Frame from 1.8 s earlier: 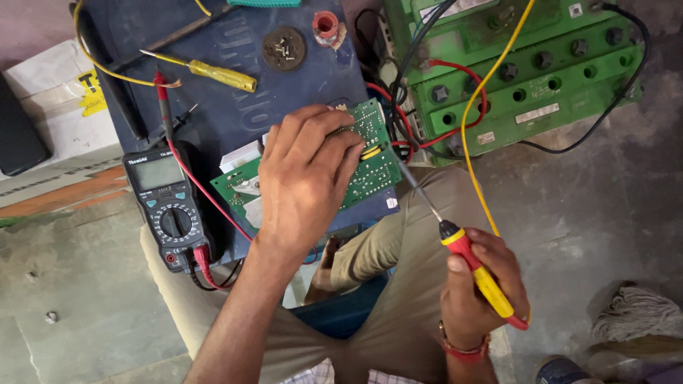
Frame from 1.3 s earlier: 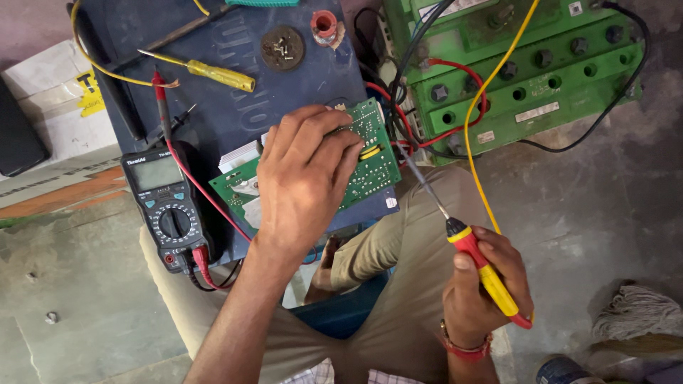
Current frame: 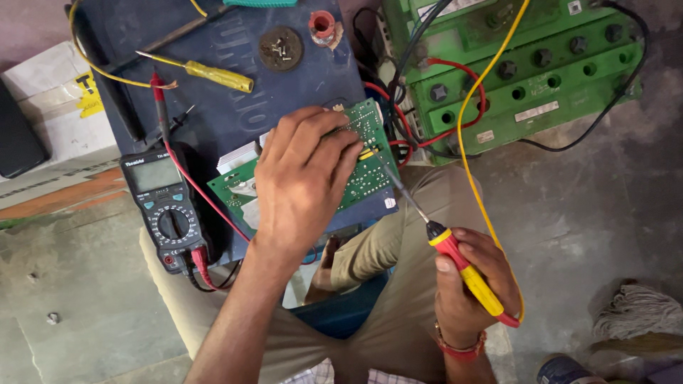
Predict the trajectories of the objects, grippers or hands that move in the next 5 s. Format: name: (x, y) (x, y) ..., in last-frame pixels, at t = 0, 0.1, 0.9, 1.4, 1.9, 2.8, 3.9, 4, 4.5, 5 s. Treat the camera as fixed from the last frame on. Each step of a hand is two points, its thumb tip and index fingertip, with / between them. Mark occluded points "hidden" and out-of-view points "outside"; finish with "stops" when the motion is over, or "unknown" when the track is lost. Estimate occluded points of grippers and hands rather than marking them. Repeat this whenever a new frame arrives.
red and yellow soldering iron: (447, 244) (450, 244) (496, 226) (496, 216) (495, 219) (496, 220) (491, 220) stops
green circuit board: (304, 170) (305, 170) (314, 166) (320, 169) stops
left hand: (356, 145)/(350, 136) (355, 146)/(349, 137) (341, 144)/(347, 123) (355, 145)/(353, 129) (359, 147)/(357, 134) (357, 145)/(352, 137) (364, 144)/(352, 135) (365, 143)/(354, 135) (369, 144)/(361, 137) (367, 153)/(360, 141)
right hand: (442, 252)/(464, 247) (444, 252)/(467, 246) (507, 239)/(516, 226) (515, 228)/(510, 219) (512, 229)/(510, 217) (512, 231)/(509, 217) (506, 232)/(505, 217) stops

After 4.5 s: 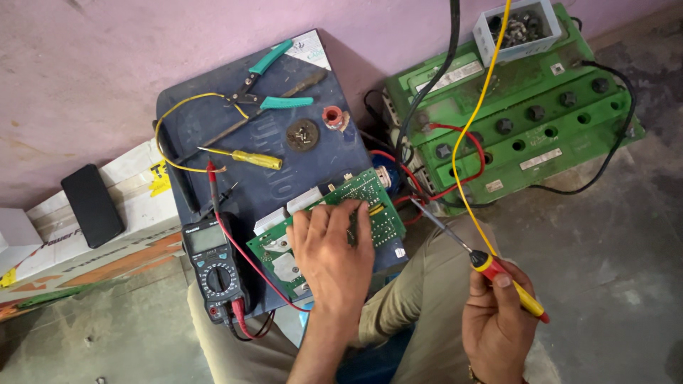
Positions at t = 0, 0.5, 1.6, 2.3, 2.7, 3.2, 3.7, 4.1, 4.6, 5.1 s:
red and yellow soldering iron: (489, 267) (489, 268) (487, 267) (487, 268) (485, 267) (484, 269) (482, 270) (481, 270) (479, 270) (461, 269)
left hand: (365, 206)/(357, 202) (362, 214)/(355, 206) (360, 206)/(352, 207) (370, 215)/(368, 205) (362, 209)/(360, 204) (366, 223)/(359, 217) (370, 224)/(362, 224) (372, 226)/(365, 223) stops
right hand: (505, 277)/(501, 262) (506, 279)/(502, 263) (503, 278)/(501, 262) (504, 279)/(500, 263) (502, 279)/(499, 263) (501, 280)/(498, 264) (498, 281)/(496, 264) (498, 281)/(495, 265) (493, 279)/(495, 265) (461, 279)/(475, 266)

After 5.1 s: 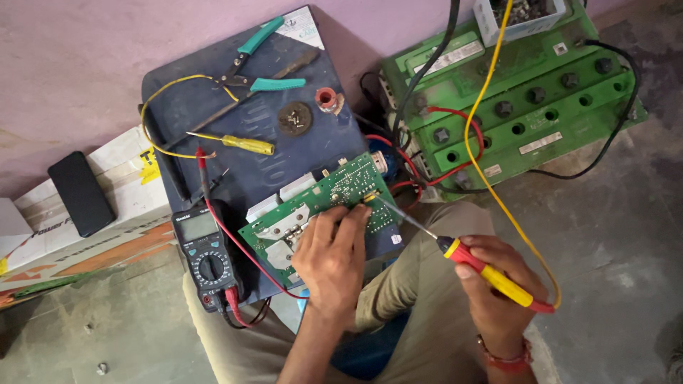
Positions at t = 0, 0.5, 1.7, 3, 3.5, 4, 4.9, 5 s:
red and yellow soldering iron: (461, 254) (454, 258) (447, 262) (446, 263) (444, 264) (444, 264) (451, 261) (450, 261)
right hand: (460, 264)/(475, 251) (450, 269)/(467, 256) (441, 271)/(459, 261) (439, 272)/(455, 260) (438, 273)/(455, 262) (438, 274)/(455, 263) (446, 272)/(466, 262) (444, 272)/(464, 262)

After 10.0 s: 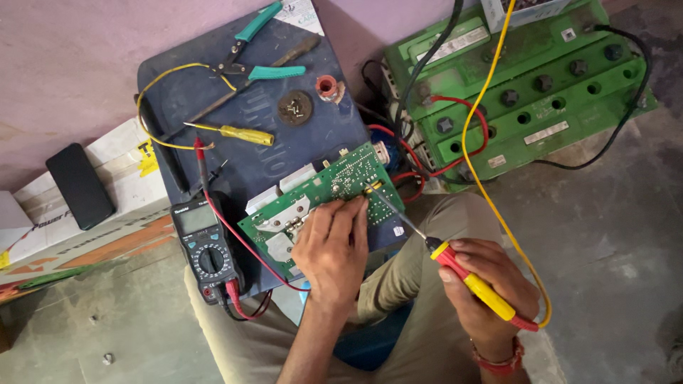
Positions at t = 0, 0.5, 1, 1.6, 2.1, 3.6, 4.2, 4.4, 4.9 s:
red and yellow soldering iron: (447, 257) (447, 258) (447, 259) (448, 259) (447, 258) (444, 260) (444, 260) (443, 259) (471, 252)
left hand: (363, 204)/(359, 199) (363, 204)/(358, 199) (362, 203)/(357, 198) (362, 204)/(357, 199) (363, 203)/(356, 198) (361, 205)/(355, 199) (349, 191)/(343, 187) (351, 186)/(344, 182) (352, 182)/(347, 179)
right hand: (441, 267)/(460, 257) (440, 267)/(460, 256) (441, 267)/(459, 258) (443, 267)/(462, 257) (441, 267)/(459, 257) (437, 268)/(454, 258) (437, 268)/(455, 259) (436, 267)/(454, 259) (467, 263)/(490, 255)

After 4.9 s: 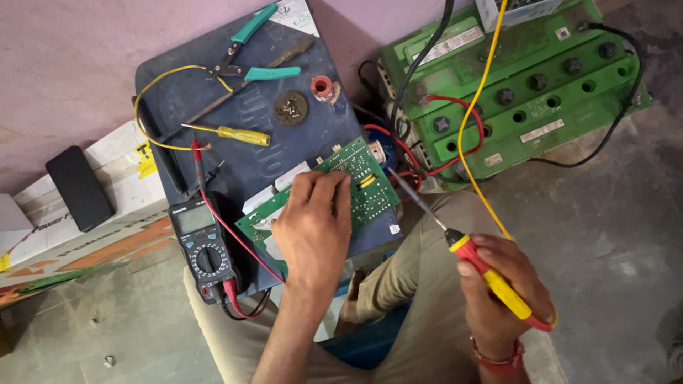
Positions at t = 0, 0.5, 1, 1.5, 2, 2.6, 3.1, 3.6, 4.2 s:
red and yellow soldering iron: (464, 249) (451, 257) (444, 258) (446, 258) (438, 259) (448, 258) (442, 257) (436, 253) (433, 253)
left hand: (346, 180)/(341, 177) (347, 181)/(341, 178) (348, 188)/(342, 188) (349, 186)/(341, 189) (351, 187)/(344, 191) (356, 191)/(349, 198) (352, 189)/(349, 201) (352, 188)/(349, 200) (350, 185)/(343, 189)
right hand: (461, 260)/(483, 251) (448, 268)/(468, 259) (439, 266)/(458, 257) (439, 265)/(461, 258) (434, 268)/(453, 260) (443, 270)/(464, 260) (436, 266)/(456, 257) (429, 261)/(450, 252) (426, 262)/(444, 255)

